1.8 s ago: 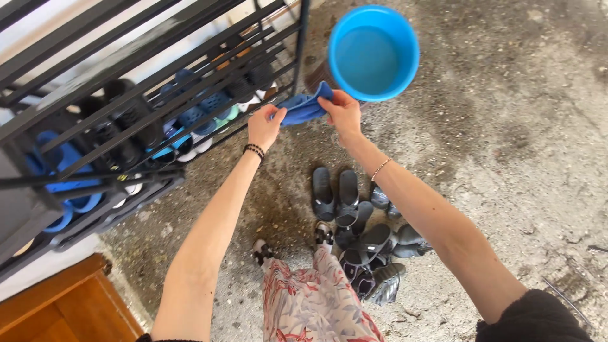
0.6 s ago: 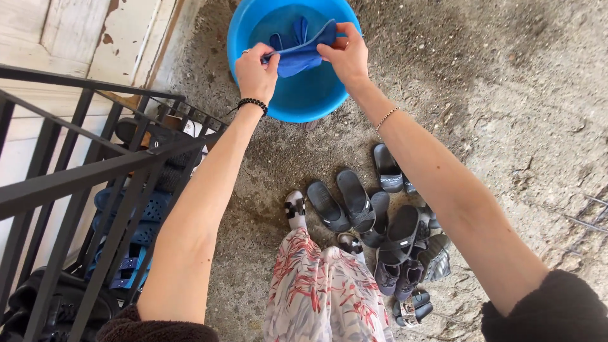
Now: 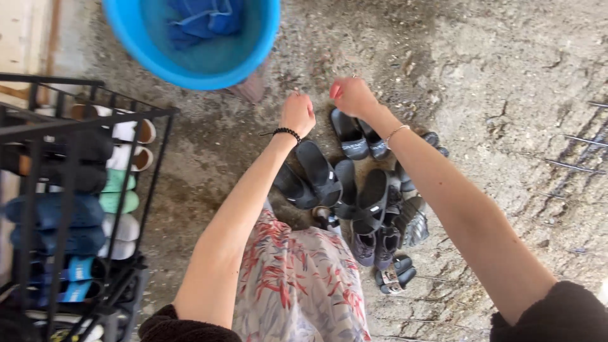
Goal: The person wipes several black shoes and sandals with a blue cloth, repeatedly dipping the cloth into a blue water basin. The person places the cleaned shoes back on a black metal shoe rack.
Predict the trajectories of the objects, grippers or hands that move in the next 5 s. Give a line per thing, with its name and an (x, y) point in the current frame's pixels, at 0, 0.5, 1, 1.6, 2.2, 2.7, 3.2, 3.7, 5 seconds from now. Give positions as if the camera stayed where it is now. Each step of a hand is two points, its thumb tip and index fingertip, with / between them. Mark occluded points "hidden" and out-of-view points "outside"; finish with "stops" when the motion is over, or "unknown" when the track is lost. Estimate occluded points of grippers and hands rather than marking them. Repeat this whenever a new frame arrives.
blue cloth: (204, 21) hidden hidden hidden hidden (191, 7) (212, 46) (190, 16) (214, 6)
black Givenchy slide sandal: (349, 134) (344, 124) (343, 125) (227, 154) (190, 163) (183, 163) stops
black Givenchy slide sandal: (375, 141) (369, 121) (372, 120) (250, 141) (208, 145) (198, 144) stops
left hand: (310, 111)/(309, 112) (358, 150)/(355, 143) (351, 148)/(349, 143) (246, 173)/(242, 168) (223, 168)/(218, 163) (184, 49)/(188, 37) (177, 14)/(195, 28) (193, 25)/(202, 40) (207, 3)/(223, 13)
right hand: (337, 98)/(333, 95) (373, 144)/(372, 138) (375, 146)/(378, 137) (267, 160)/(267, 157) (234, 164)/(227, 160) (210, 32)/(195, 32) (193, 32)/(203, 42) (162, 7)/(190, 27) outside

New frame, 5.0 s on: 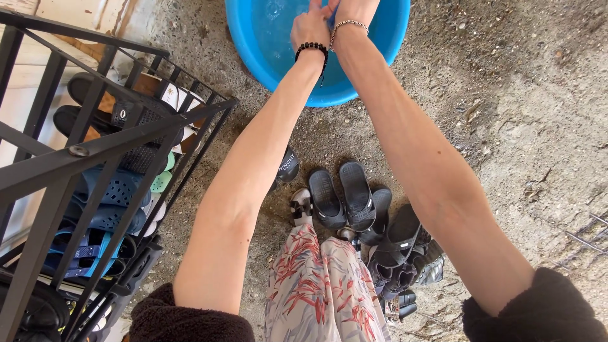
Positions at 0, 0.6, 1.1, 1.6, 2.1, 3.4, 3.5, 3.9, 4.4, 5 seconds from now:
blue cloth: (328, 8) (330, 33) (341, 37) (324, 91) (324, 202) (316, 239) (319, 262) hidden hidden hidden
black Givenchy slide sandal: (255, 183) (255, 183) (255, 183) (255, 183) (255, 183) (253, 251) (246, 292) hidden hidden hidden
left hand: (321, 1)/(329, 15) (316, 4)/(333, 39) (328, 6)/(338, 48) (291, 48)/(290, 61) (255, 250)/(243, 245) (268, 221)/(261, 213) (262, 245)/(253, 234) unknown
right hand: outside/(360, 8) outside/(352, 11) outside/(367, 14) (326, 60)/(323, 78) (306, 195)/(311, 193) (313, 237)/(312, 228) (317, 260)/(317, 249) unknown

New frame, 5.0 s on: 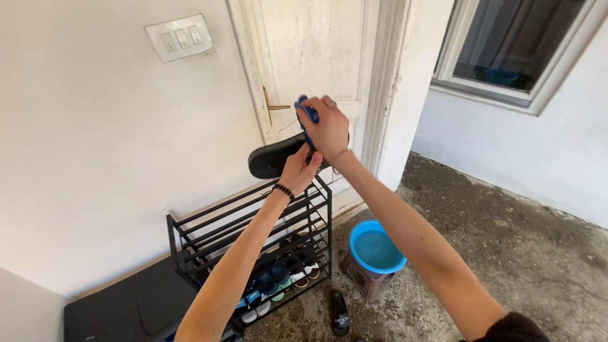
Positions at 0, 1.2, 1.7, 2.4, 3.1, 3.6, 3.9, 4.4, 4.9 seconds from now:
blue cloth: (307, 116) (266, 144) (271, 182) (269, 187) (281, 196) (288, 117) (296, 137) (299, 175) (287, 149)
black Givenchy slide sandal: (285, 157) (243, 191) (254, 167) (253, 157) (255, 134) (279, 161) (267, 173) (269, 182) (278, 188)
left hand: (320, 146)/(319, 143) (251, 155)/(274, 152) (223, 159)/(259, 153) (249, 151)/(249, 148) (239, 128)/(246, 122) (285, 171)/(277, 157) (286, 177)/(275, 162) (273, 159)/(267, 172) (283, 158)/(282, 169)
right hand: (297, 114)/(303, 110) (257, 135)/(264, 136) (261, 176)/(266, 172) (265, 171)/(266, 165) (282, 186)/(284, 177) (263, 95)/(267, 97) (265, 120)/(273, 124) (280, 163)/(285, 150) (282, 130)/(294, 124)

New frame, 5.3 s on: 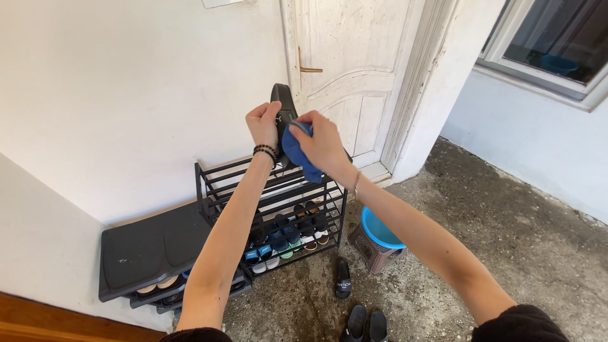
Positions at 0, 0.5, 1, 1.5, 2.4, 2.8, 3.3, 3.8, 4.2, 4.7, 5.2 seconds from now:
blue cloth: (300, 150) (293, 101) (300, 126) (296, 139) (329, 99) (305, 129) (300, 167) (321, 160) (311, 135) (311, 133) (319, 128)
black Givenchy slide sandal: (284, 122) (285, 131) (289, 128) (278, 135) (280, 126) (284, 115) (275, 124) (268, 127) (291, 142) (279, 146) (285, 141)
left hand: (281, 105)/(279, 119) (283, 104)/(280, 114) (286, 110)/(282, 117) (277, 114)/(270, 126) (271, 95)/(266, 111) (270, 93)/(267, 107) (270, 109)/(268, 123) (270, 113)/(269, 125) (275, 120)/(279, 136) (272, 124)/(272, 138) (288, 121)/(273, 125)
right hand: (291, 126)/(296, 121) (284, 83)/(290, 81) (296, 108)/(304, 103) (287, 116)/(291, 114) (287, 105)/(288, 116) (268, 142)/(269, 149) (295, 155)/(298, 161) (312, 151)/(315, 164) (314, 132)/(320, 125) (302, 142)/(309, 113) (317, 133)/(329, 121)

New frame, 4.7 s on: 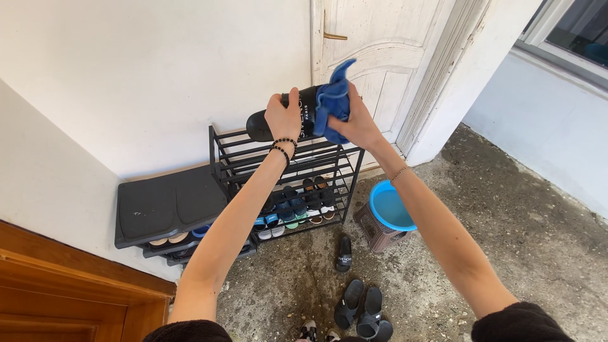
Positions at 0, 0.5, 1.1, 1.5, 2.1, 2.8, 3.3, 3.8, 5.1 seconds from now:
blue cloth: (333, 103) (342, 98) (361, 121) (347, 160) (339, 221) (313, 246) (302, 225) (298, 213) (347, 265)
black Givenchy slide sandal: (298, 114) (305, 109) (320, 104) (305, 127) (314, 182) (289, 226) (285, 205) (281, 194) hidden
left hand: (293, 90)/(292, 105) (311, 87)/(294, 92) (325, 115)/(299, 117) (323, 160)/(319, 160) (318, 219)/(313, 215) (295, 250)/(288, 252) (287, 224)/(279, 223) (281, 211)/(276, 209) (339, 266)/(341, 263)
right hand: (323, 111)/(334, 81) (339, 103)/(353, 91) (366, 112)/(361, 119) (347, 152)/(348, 152) (331, 220)/(334, 214) (302, 245)/(305, 245) (297, 226)/(298, 223) (296, 211)/(296, 211) (339, 264)/(343, 255)

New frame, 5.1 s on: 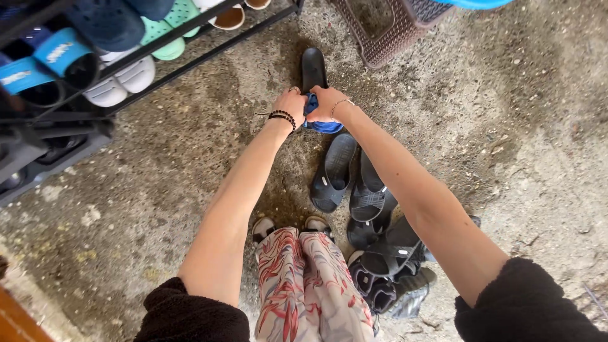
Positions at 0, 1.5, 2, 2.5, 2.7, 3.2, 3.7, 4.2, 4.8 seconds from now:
black Givenchy slide sandal: (313, 81) outside hidden hidden hidden hidden hidden hidden hidden
left hand: (301, 115)/(304, 107) outside unknown

